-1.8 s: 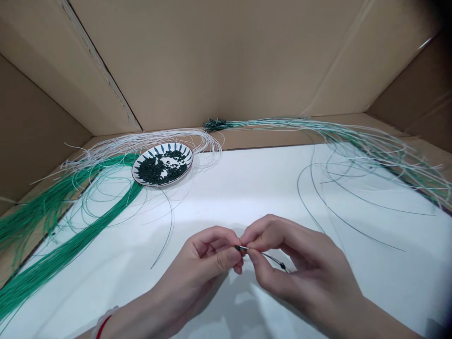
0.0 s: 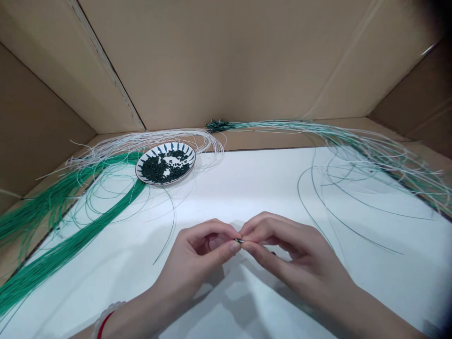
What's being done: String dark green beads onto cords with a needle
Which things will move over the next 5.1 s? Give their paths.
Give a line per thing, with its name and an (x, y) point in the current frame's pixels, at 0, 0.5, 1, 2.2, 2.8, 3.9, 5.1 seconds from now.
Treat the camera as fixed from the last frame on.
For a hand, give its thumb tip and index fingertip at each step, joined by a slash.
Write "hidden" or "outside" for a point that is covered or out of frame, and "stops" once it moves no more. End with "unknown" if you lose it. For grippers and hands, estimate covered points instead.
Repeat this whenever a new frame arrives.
green and white cords with needle tip and strung beads: (273, 253) (294, 293) (297, 296) (299, 301) (246, 248) (298, 307) (298, 299)
left hand: (245, 241)/(242, 248) (241, 238)/(237, 247) (239, 239)/(240, 245) (237, 236)/(239, 234) (242, 244)/(243, 237) (236, 249)/(258, 254) (244, 246)/(248, 243)
right hand: (244, 244)/(249, 260) (239, 241)/(243, 253) (242, 244)/(248, 258) (247, 241)/(255, 259) (248, 254)/(269, 270) (252, 264)/(271, 268) (244, 260)/(265, 266)

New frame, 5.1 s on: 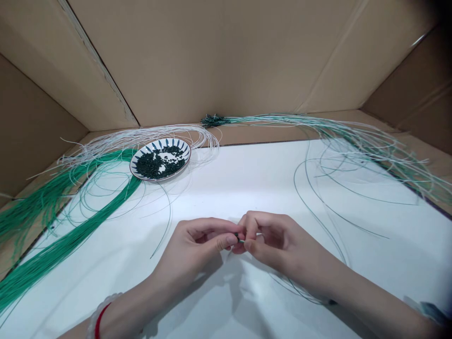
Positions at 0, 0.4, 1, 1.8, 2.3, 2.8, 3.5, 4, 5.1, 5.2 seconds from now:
dark green bead: (237, 237) (234, 231) (234, 230) (239, 242) (240, 238) (240, 241) (244, 244) (244, 244) (241, 246) (239, 244)
left hand: (238, 236)/(242, 232) (235, 234)/(238, 228) (236, 232)/(239, 227) (239, 242)/(243, 239) (235, 241)/(249, 236) (237, 243)/(244, 243) (237, 245)/(249, 243) (237, 246)/(248, 244) (238, 247)/(242, 244) (236, 247)/(241, 244)
right hand: (238, 249)/(258, 253) (231, 240)/(247, 250) (240, 237)/(250, 248) (241, 247)/(256, 258) (238, 238)/(254, 253) (239, 244)/(255, 257) (242, 248)/(259, 258) (239, 246)/(258, 256) (238, 252)/(255, 259) (238, 258)/(253, 261)

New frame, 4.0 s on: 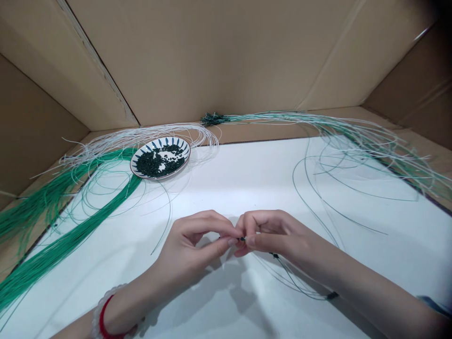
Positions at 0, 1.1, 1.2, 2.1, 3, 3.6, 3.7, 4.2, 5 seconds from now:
green and white cords with needle tip and strung beads: (287, 273) (283, 274) (280, 272) (284, 268) (256, 245) (288, 259) (285, 260) (282, 262) (282, 270)
dark green bead: (242, 239) (239, 241) (237, 240) (237, 230) (244, 237) hidden hidden hidden hidden
left hand: (236, 242)/(246, 239) (236, 243)/(240, 240) (234, 243)/(239, 240) (232, 227)/(230, 222) (234, 223)/(220, 221) (221, 229)/(222, 210) (213, 234)/(217, 230) (206, 236)/(216, 240) (214, 229)/(222, 236)
right hand: (237, 241)/(255, 250) (236, 246)/(253, 254) (236, 252)/(250, 255) (232, 239)/(247, 246) (241, 238)/(246, 248) (243, 205)/(250, 221) (244, 201)/(249, 219) (241, 209)/(248, 224) (235, 236)/(243, 240)

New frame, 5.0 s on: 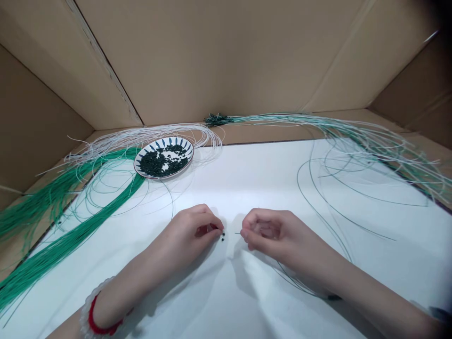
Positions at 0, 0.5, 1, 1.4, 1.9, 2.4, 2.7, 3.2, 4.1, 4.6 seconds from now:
left hand: (216, 231)/(225, 238) (220, 229)/(229, 237) (221, 224)/(235, 224) (222, 226)/(234, 230) (226, 230)/(242, 229) (227, 229)/(241, 230) (226, 230)/(241, 230) (226, 230)/(241, 232) (234, 233)/(241, 237) (233, 233)/(243, 234)
right hand: (238, 238)/(246, 243) (235, 238)/(244, 247) (242, 230)/(256, 242) (243, 230)/(255, 240) (242, 230)/(256, 243) (242, 232)/(259, 244) (242, 231)/(258, 243) (242, 231)/(258, 243) (239, 231)/(260, 246) (239, 231)/(255, 244)

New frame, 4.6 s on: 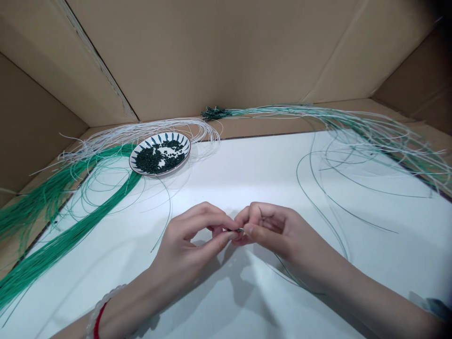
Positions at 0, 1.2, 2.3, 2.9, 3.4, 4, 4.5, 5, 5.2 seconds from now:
left hand: (231, 230)/(241, 231) (231, 226)/(234, 214) (231, 229)/(235, 231) (233, 229)/(236, 232) (228, 228)/(236, 237) (232, 231)/(232, 217) (235, 231)/(228, 212) (229, 221)/(228, 234) (230, 227)/(229, 239)
right hand: (236, 228)/(254, 241) (239, 228)/(250, 236) (236, 229)/(244, 240) (236, 230)/(245, 243) (234, 229)/(245, 240) (232, 228)/(241, 238) (229, 225)/(242, 238) (226, 231)/(239, 235) (226, 235)/(235, 235)

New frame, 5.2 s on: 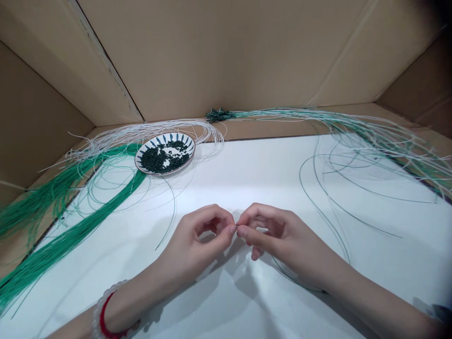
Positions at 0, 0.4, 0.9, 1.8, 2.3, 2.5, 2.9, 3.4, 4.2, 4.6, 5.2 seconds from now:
green and white cords with needle tip and strung beads: (281, 268) (281, 269) (284, 262) (290, 271) (292, 274) (293, 275) (294, 277) (294, 276) (241, 238) (280, 269) (274, 274)
dark green bead: hidden hidden hidden (234, 225) (235, 227) (236, 229) hidden hidden hidden (233, 228) (237, 234)
left hand: (235, 227)/(234, 238) (230, 224)/(229, 236) (222, 234)/(231, 242) (238, 228)/(238, 228) (236, 231)/(238, 232) (234, 230)/(239, 234) (231, 232)/(238, 238) (231, 233)/(239, 239) (232, 237)/(239, 243) (232, 230)/(239, 236) (235, 235)/(233, 239)
right hand: (231, 234)/(240, 234) (232, 236)/(240, 232) (240, 212)/(244, 223) (237, 227)/(244, 236) (238, 232)/(246, 239) (232, 233)/(241, 235) (232, 233)/(242, 234) (238, 230)/(245, 239) (235, 233)/(243, 241) (231, 228)/(239, 241) (230, 235)/(242, 243)

